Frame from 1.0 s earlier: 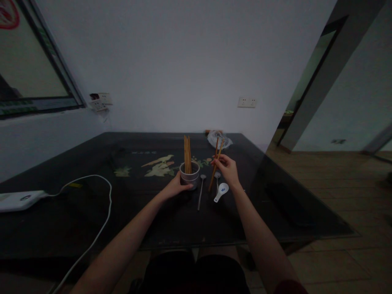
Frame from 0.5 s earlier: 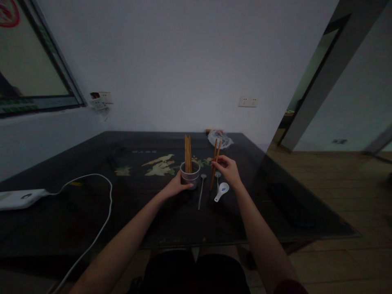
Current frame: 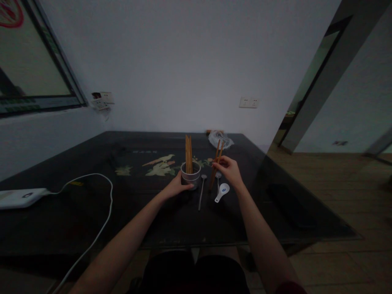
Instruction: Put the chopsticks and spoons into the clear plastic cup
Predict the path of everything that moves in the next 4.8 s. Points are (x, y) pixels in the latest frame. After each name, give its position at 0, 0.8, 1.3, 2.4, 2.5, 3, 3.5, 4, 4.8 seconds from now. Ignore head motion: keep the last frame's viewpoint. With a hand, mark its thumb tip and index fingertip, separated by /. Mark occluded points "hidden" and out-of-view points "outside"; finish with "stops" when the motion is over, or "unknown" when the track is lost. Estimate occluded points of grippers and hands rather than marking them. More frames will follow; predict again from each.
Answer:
pair of wooden chopsticks: (216, 164) (215, 164) (234, 146) (197, 153) (197, 153) (196, 153) (195, 153) (195, 153) hidden
right hand: (213, 164)/(215, 163) (213, 163)/(212, 164) (233, 144)/(232, 146) (193, 155)/(196, 157) (193, 155)/(196, 158) (191, 156)/(195, 158) (192, 155)/(194, 153) (193, 156)/(192, 156) (220, 166)/(218, 167)

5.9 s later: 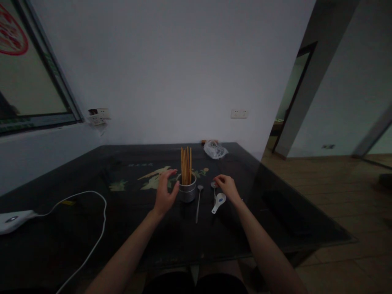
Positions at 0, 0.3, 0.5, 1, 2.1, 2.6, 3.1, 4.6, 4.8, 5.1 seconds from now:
long metal spoon: (198, 203) (198, 203) (199, 199) (194, 209) (191, 205) (171, 160) (176, 170) (182, 174) stops
left hand: (177, 182)/(175, 173) (195, 201)/(200, 197) (202, 207)/(202, 203) (195, 215)/(192, 218) (195, 201)/(192, 206) (172, 157)/(172, 161) (179, 167)/(177, 168) (183, 172)/(181, 174) stops
right hand: (216, 179)/(213, 181) (216, 179)/(214, 181) (215, 179)/(213, 182) (215, 180)/(213, 182) (212, 181)/(211, 184) (191, 198)/(193, 181) unknown

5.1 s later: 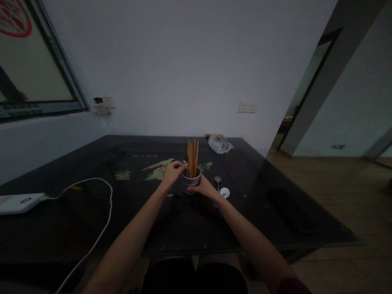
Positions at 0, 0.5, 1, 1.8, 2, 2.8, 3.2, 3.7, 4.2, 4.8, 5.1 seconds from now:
long metal spoon: (218, 186) (218, 186) (218, 186) (218, 186) (218, 186) (218, 186) (218, 186) (218, 185) (215, 172) (192, 159) (187, 164)
left hand: (187, 164)/(185, 169) (184, 164)/(184, 167) (182, 162)/(182, 165) (183, 180)/(181, 172) (187, 185)/(185, 173) (190, 189)/(188, 176) (192, 189)/(188, 175) stops
right hand: (187, 190)/(192, 170) (187, 190)/(192, 168) (188, 190)/(192, 170) (188, 191)/(192, 170) (189, 192)/(192, 169) (218, 175)/(218, 174) (215, 183)/(221, 183) (218, 181)/(220, 182) (216, 165)/(217, 169) (203, 154)/(204, 156) (191, 163)/(194, 166)

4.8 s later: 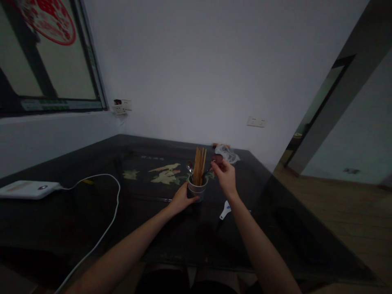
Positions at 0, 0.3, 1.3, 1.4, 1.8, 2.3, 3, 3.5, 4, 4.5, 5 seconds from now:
long metal spoon: (210, 168) (200, 172) (199, 175) (199, 175) (199, 175) (197, 175) stops
left hand: (199, 198)/(195, 184) (199, 198)/(195, 184) (199, 198)/(195, 183) (199, 198)/(195, 183) (199, 198)/(195, 183) (199, 198)/(195, 183) (198, 198)/(195, 182) (199, 198)/(195, 183) (199, 199)/(193, 181) (185, 177)/(181, 172) (219, 203)/(223, 193)
right hand: (213, 163)/(214, 165) (200, 170)/(202, 174) (199, 177)/(201, 181) (199, 177)/(202, 181) (199, 176)/(201, 180) (197, 178)/(200, 180) (198, 174)/(200, 177) (201, 173)/(202, 174) (225, 181)/(226, 184) (231, 185)/(231, 189) (232, 191)/(232, 193)

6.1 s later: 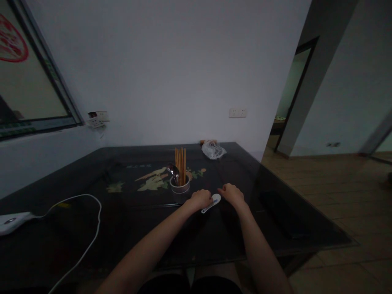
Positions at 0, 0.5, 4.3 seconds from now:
white ceramic soup spoon: (213, 203) (203, 194) (185, 181)
left hand: (213, 201)/(210, 203) (203, 187)/(200, 194) (171, 187)/(175, 184)
right hand: (219, 190)/(222, 193) (223, 182)/(224, 186) (179, 201)/(185, 185)

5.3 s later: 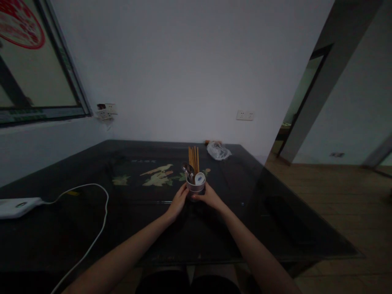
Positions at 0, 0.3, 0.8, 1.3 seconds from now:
clear plastic cup: (196, 188) (209, 185) (229, 184) (232, 184)
white ceramic soup spoon: (200, 180) (213, 177) (232, 177) (236, 177)
left hand: (189, 188)/(191, 182) (205, 188)/(205, 179) (225, 189)/(222, 178) (229, 193)/(224, 178)
right hand: (192, 197)/(197, 182) (208, 195)/(207, 181) (228, 194)/(226, 182) (231, 193)/(230, 183)

